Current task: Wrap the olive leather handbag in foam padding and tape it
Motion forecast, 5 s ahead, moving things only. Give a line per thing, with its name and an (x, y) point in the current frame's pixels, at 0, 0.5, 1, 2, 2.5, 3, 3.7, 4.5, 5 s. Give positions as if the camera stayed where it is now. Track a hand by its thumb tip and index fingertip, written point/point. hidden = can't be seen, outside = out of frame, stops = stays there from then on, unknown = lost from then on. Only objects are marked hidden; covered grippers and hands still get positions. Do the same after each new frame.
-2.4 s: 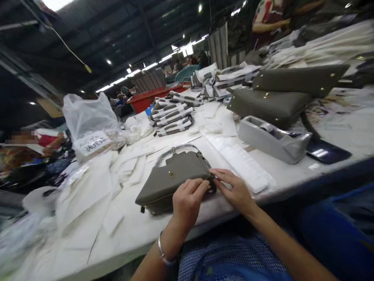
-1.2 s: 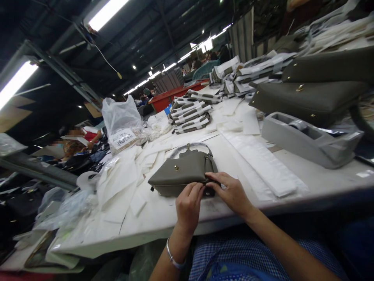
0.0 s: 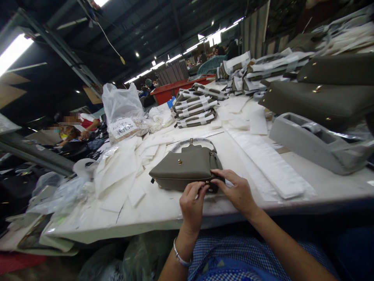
left hand: (206, 186)/(206, 184) (206, 184)/(206, 182) (203, 187)/(203, 185) (206, 197)/(207, 199) (208, 195)/(205, 191) (199, 191)/(200, 192) (200, 192)/(202, 194) (196, 210)/(199, 201) unknown
right hand: (214, 179)/(212, 171) (214, 180)/(212, 172) (215, 180)/(212, 172) (215, 180)/(213, 172) (215, 180)/(213, 172) (214, 192)/(214, 189) (211, 191)/(213, 193) (199, 210)/(194, 209) (213, 194)/(204, 186)

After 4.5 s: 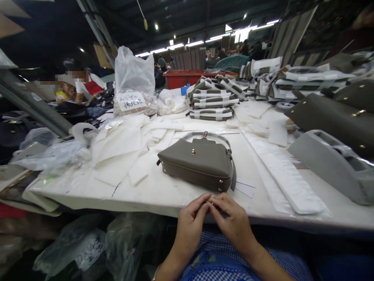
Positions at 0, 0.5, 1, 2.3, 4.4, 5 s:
olive leather handbag: (198, 162) (198, 162) (198, 162) (221, 145) (213, 154) (213, 162)
right hand: (210, 204)/(205, 202) (231, 192)/(225, 182) (237, 184)/(234, 172) (225, 181)/(218, 171) (241, 174)/(247, 150) (239, 176)/(218, 163)

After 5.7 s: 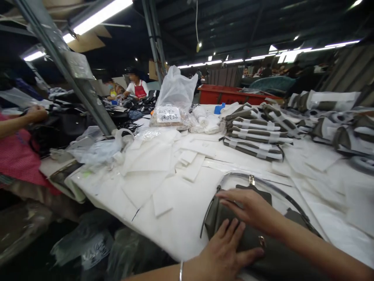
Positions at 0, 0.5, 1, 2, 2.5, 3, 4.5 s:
olive leather handbag: (260, 234) (260, 232) (260, 230) (251, 231) (255, 231) stops
thin white wrapping sheet: (151, 155) (149, 152) (195, 170) (264, 241) (274, 239) (277, 241) (272, 232)
right hand: (223, 201)/(216, 198) (159, 170)/(154, 161) (239, 180)/(216, 173) outside/(260, 241) outside/(272, 248) outside/(271, 246) outside/(264, 240)

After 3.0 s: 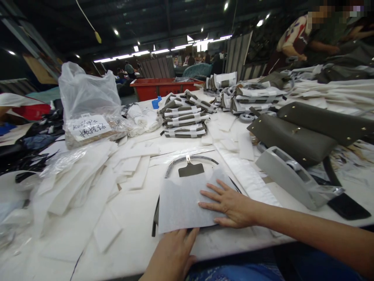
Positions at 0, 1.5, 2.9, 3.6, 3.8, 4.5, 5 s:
olive leather handbag: (194, 199) (194, 199) (194, 199) (195, 188) (194, 188) (197, 195) (199, 199)
thin white wrapping sheet: (196, 201) (196, 198) (198, 191) (194, 186) (194, 187) (198, 197) (203, 204)
left hand: (195, 255)/(200, 232) (193, 215)/(196, 201) (188, 201)/(190, 188) (188, 182)/(184, 178) (186, 182)/(183, 178) (188, 183)/(186, 182) (200, 215)/(198, 187)
right hand: (217, 223)/(200, 205) (215, 219)/(197, 203) (219, 198)/(207, 191) (205, 180)/(204, 175) (205, 178)/(205, 178) (203, 180)/(209, 182) (205, 183)/(210, 183)

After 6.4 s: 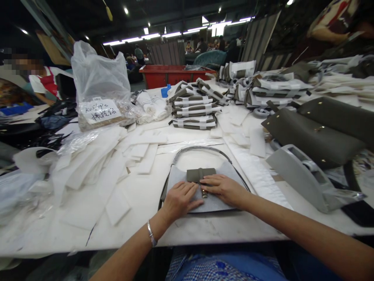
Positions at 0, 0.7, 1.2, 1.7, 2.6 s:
rectangular white foam pad: hidden (219, 131) (217, 130) (221, 130) (193, 187)
left hand: (202, 202)/(201, 190) (201, 214)/(210, 201) (200, 208)/(206, 200) unknown
right hand: (211, 192)/(200, 189) (203, 192)/(204, 194) (215, 136)/(215, 132) (238, 133)/(239, 122) (211, 192)/(199, 182)

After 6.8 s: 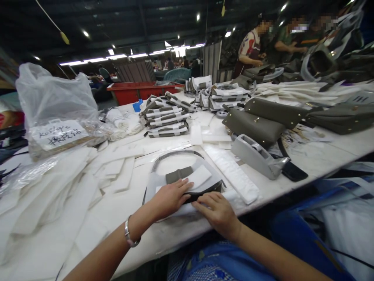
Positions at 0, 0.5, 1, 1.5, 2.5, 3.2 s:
olive leather handbag: (183, 186) (182, 187) (182, 188) (183, 190) (176, 182) (172, 181)
thin white wrapping sheet: (185, 187) (183, 190) (182, 191) (184, 193) (168, 180) (165, 179)
rectangular white foam pad: (192, 181) (185, 186) (184, 186) (184, 188) (163, 185) (161, 184)
long white foam strip: (190, 206) (192, 203) (170, 213) (205, 197) hidden hidden
left hand: (188, 196)/(193, 184) (187, 203)/(193, 186) (197, 200)/(198, 186) (195, 199)/(200, 185) (173, 191)/(175, 175) (172, 190)/(172, 173)
right hand: (201, 208)/(194, 205) (202, 207)/(193, 204) (211, 191)/(199, 186) (222, 196)/(219, 185) (226, 169)/(221, 164) (222, 164)/(220, 166)

